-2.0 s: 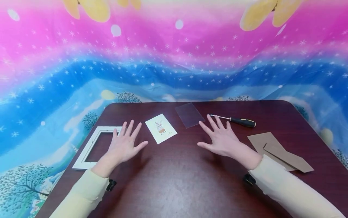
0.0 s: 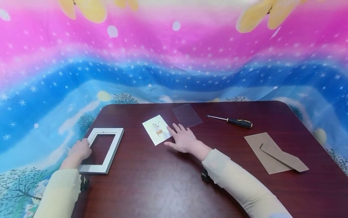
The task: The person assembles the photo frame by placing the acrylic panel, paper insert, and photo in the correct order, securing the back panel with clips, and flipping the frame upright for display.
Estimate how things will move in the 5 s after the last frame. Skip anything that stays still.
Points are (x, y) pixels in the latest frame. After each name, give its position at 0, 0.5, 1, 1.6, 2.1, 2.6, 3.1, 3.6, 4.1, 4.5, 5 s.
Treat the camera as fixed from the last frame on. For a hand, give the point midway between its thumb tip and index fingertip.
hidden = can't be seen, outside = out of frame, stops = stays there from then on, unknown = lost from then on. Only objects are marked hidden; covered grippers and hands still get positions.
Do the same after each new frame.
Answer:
white photo frame: (99, 150) (102, 147) (104, 145) (114, 144) (119, 143) (129, 142) (144, 139) (159, 137) (178, 137) (187, 140) (193, 145)
right hand: (167, 135) (159, 137) (151, 134) (142, 135) (138, 137) (146, 135) (161, 131) (177, 129) (194, 128) (203, 130) (209, 132)

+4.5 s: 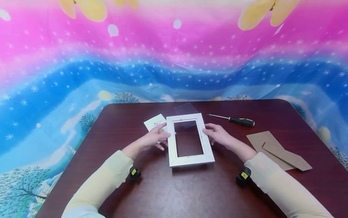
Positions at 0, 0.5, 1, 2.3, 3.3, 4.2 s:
white photo frame: (189, 139) (194, 144) (198, 147) (198, 149) stops
left hand: (170, 129) (176, 132) (181, 134) (182, 137) (181, 134) (182, 110)
right hand: (205, 129) (210, 131) (213, 134) (214, 136) stops

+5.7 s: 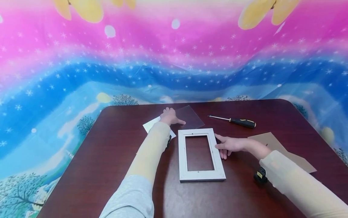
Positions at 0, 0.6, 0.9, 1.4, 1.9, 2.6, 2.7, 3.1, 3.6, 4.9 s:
left hand: (180, 117) (177, 115) (179, 114) (178, 115) (178, 116) (178, 115) (177, 115) (177, 113) (176, 109) (174, 110)

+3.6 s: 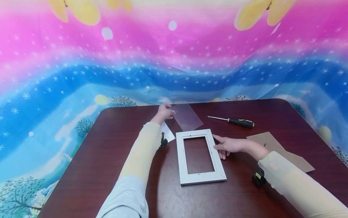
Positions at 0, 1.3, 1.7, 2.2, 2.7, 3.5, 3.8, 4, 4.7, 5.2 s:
clear acrylic panel: (186, 117) (188, 121) (191, 129) (194, 139) (196, 144) (196, 149) (197, 150) (198, 153) stops
left hand: (175, 110) (172, 111) (177, 117) (182, 124) (185, 129) (188, 134) (188, 134) (189, 136) (189, 139) (189, 139)

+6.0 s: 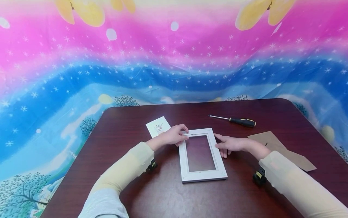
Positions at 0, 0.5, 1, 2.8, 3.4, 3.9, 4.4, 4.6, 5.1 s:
left hand: (190, 136) (170, 124) (150, 124) (151, 125) (149, 125) (147, 122) (152, 119) (154, 119) (156, 120)

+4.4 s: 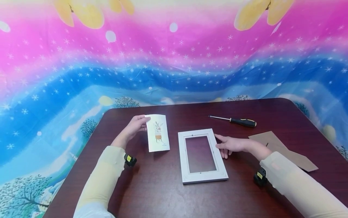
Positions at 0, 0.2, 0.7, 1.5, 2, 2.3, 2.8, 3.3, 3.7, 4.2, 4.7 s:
photo card with plant drawing: (158, 133) (156, 134) (161, 136) (184, 145) (193, 148) (197, 151) (195, 153) (197, 154) (199, 154) stops
left hand: (152, 120) (154, 120) (156, 121) (184, 127) (193, 131) (198, 133) (199, 136) (201, 137) (204, 140) (209, 142) (200, 147)

